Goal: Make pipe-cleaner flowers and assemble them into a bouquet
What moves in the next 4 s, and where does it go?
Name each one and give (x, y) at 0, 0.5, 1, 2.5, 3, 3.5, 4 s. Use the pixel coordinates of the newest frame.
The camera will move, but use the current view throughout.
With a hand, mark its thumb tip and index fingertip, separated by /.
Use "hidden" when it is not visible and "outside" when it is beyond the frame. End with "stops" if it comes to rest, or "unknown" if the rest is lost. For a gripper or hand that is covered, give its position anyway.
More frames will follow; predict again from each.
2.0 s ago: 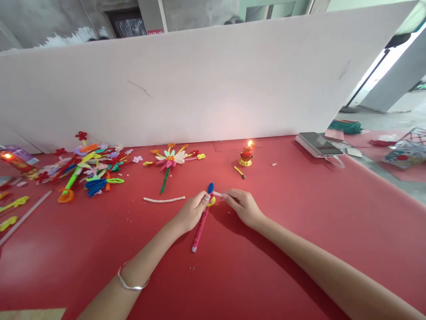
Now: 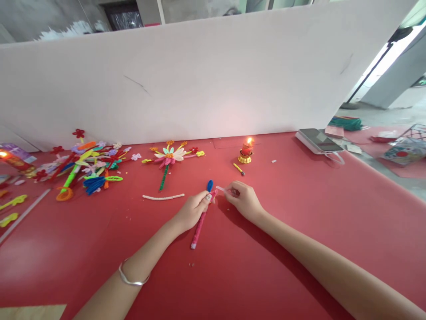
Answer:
translucent glue stick: (222, 190) (237, 173) (260, 172) (239, 180) (239, 179) (237, 179) (242, 176)
small pink pipe-cleaner piece: (213, 194) (194, 177) (174, 174) (202, 198) (203, 193) (218, 194) (224, 186)
left hand: (212, 195)/(212, 206) (193, 179)/(194, 184) (177, 173)/(179, 177) (198, 188)/(200, 186) (199, 194)/(202, 196) (220, 204)/(220, 203) (211, 200)/(204, 204)
right hand: (226, 191)/(228, 195) (239, 176)/(237, 182) (250, 173)/(257, 180) (227, 189)/(238, 189) (228, 189)/(239, 190) (220, 197)/(236, 194) (225, 191)/(238, 188)

